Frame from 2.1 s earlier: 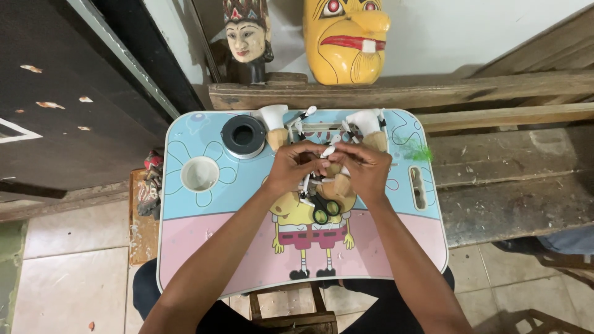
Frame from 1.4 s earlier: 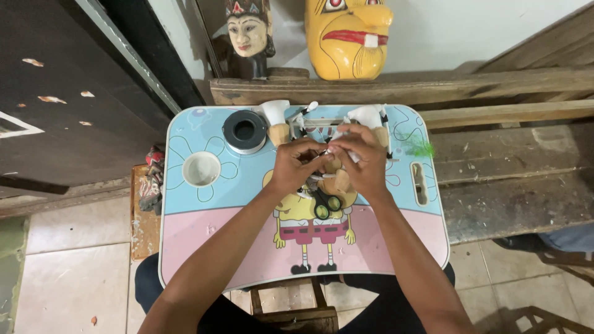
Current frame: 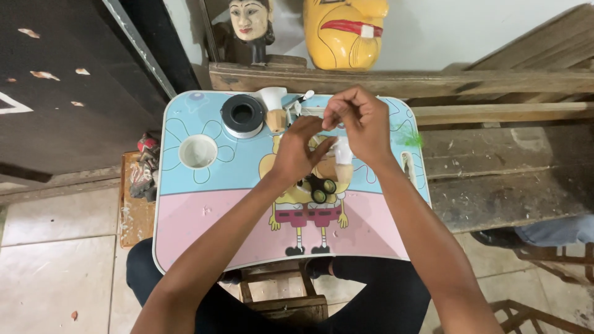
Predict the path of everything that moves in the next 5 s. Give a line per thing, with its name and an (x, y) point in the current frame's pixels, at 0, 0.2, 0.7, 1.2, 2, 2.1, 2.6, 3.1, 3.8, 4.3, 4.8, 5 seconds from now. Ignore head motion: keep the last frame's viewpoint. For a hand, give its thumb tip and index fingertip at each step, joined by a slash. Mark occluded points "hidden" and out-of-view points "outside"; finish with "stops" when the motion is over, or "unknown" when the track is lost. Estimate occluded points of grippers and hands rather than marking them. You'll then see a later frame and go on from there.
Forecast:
left hand: (335, 139)/(334, 129) (331, 140)/(328, 141) (337, 137)/(330, 147) (336, 146)/(333, 152) (332, 149)/(333, 152) (331, 148)/(332, 152) (335, 151)/(332, 148) (333, 172)/(328, 159) (335, 180)/(325, 167) (342, 143)/(347, 136) (344, 141)/(346, 137) (346, 142)/(345, 127)
right hand: (331, 99)/(329, 108) (339, 98)/(336, 108) (332, 115)/(330, 120) (358, 122)/(352, 126) (341, 156)/(342, 144) (338, 155)/(342, 144) (347, 141)/(343, 141) (346, 139)/(344, 140) (345, 140)/(344, 141) (350, 135)/(350, 135) (356, 138)/(355, 140) (358, 137)/(357, 138)

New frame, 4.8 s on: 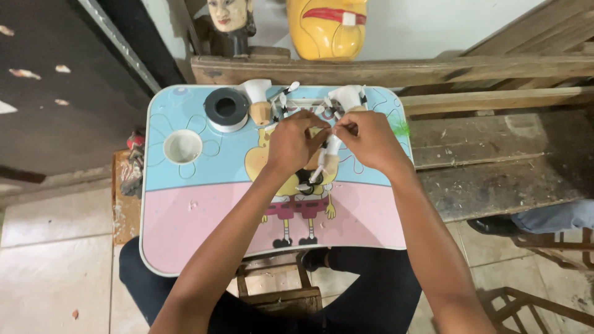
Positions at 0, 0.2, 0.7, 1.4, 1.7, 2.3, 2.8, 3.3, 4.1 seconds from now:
right hand: (337, 127)/(337, 130) (339, 126)/(339, 128) (332, 135)/(331, 134) (344, 136)/(342, 138) (341, 120)/(338, 123) (338, 117)/(337, 114) (333, 120)/(330, 114) (331, 126)/(326, 122) (329, 125)/(325, 123)

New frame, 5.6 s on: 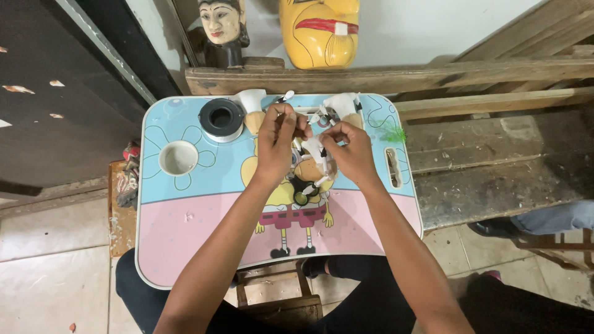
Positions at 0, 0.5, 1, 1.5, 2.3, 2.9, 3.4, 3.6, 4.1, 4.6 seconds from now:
white and tan wooden puppet torso with jointed arm: (319, 158) (318, 159) (317, 158) (317, 158) (311, 174) (318, 172) (316, 164) stops
black-handled scissors: (303, 190) (303, 190) (303, 190) (303, 190) (303, 190) (303, 190) (276, 194) (286, 202) (296, 198) (298, 188)
left hand: (288, 115)/(296, 117) (312, 137)/(314, 132) (295, 135)/(305, 136) (292, 135)/(302, 135) (299, 134)/(306, 131) (290, 140)/(303, 139) (290, 146)/(297, 140) (288, 146)/(296, 138) (287, 145)/(290, 142) (288, 140)/(291, 134)
right hand: (324, 137)/(323, 136) (318, 139)/(318, 138) (317, 141)/(315, 140) (322, 141)/(311, 140) (313, 146)/(305, 139) (305, 145)/(302, 148) (278, 198)/(274, 187) (290, 201)/(286, 197) (303, 210)/(297, 189) (288, 202)/(290, 187)

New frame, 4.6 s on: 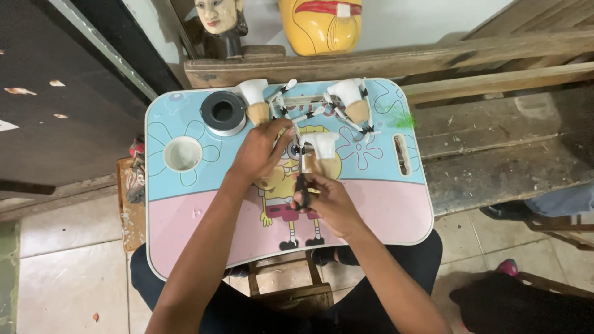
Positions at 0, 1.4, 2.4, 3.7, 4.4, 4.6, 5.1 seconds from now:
white and tan wooden puppet torso with jointed arm: (326, 154) (328, 148) (326, 146) (325, 145) (322, 143) stops
black-handled scissors: (303, 183) (304, 169) (300, 164) (298, 159) (298, 159) (297, 157) (328, 165)
left hand: (292, 132)/(294, 125) (293, 134)/(295, 132) (288, 135)/(292, 130) (290, 137)/(292, 138) (291, 136)/(292, 139) (291, 135)/(292, 139) (278, 126)/(284, 127)
right hand: (294, 196)/(296, 181) (293, 171)/(293, 161) (291, 170)/(290, 157) (292, 164)/(289, 151) (293, 163)/(287, 152) (291, 163)/(288, 149) (314, 173)/(338, 144)

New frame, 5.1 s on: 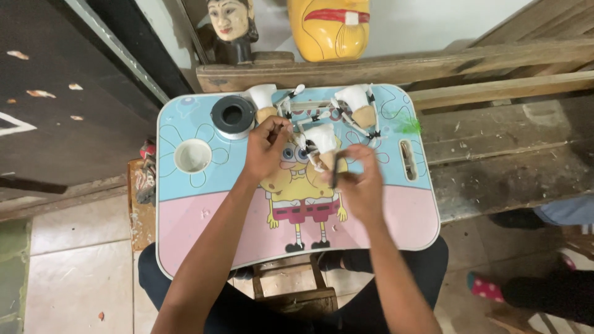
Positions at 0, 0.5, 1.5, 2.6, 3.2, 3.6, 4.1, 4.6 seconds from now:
white and tan wooden puppet torso with jointed arm: (326, 148) (326, 146) (320, 147) (325, 144) (326, 149) (327, 145) (327, 144) (321, 137)
black-handled scissors: (335, 166) (349, 154) hidden hidden (351, 135) stops
left hand: (286, 128)/(291, 130) (295, 132)/(297, 129) (304, 135)/(304, 110) (308, 138)/(308, 116) (310, 144)/(311, 125) (307, 140)/(312, 123) (326, 148)/(313, 123) (316, 144)/(310, 124)
right hand: (321, 175)/(345, 147) (356, 156)/(353, 154) (313, 129)/(310, 113) (330, 120)/(325, 105) (314, 135)/(311, 131) (333, 123)/(328, 123) (338, 118)/(336, 114) (344, 111)/(339, 108)

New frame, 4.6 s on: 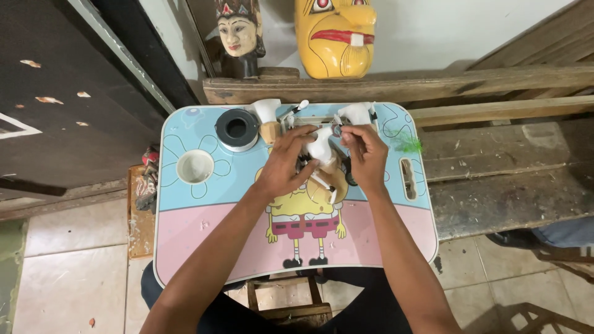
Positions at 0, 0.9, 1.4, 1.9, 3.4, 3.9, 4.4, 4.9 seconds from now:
white and tan wooden puppet torso with jointed arm: (324, 156) (318, 153) stops
right hand: (348, 131)/(343, 128) (335, 141)/(337, 138) (332, 143)/(335, 139) (337, 138)/(335, 137) (336, 143)/(332, 134) (332, 143)/(335, 133) (338, 140)/(334, 137) (338, 139)/(336, 135)

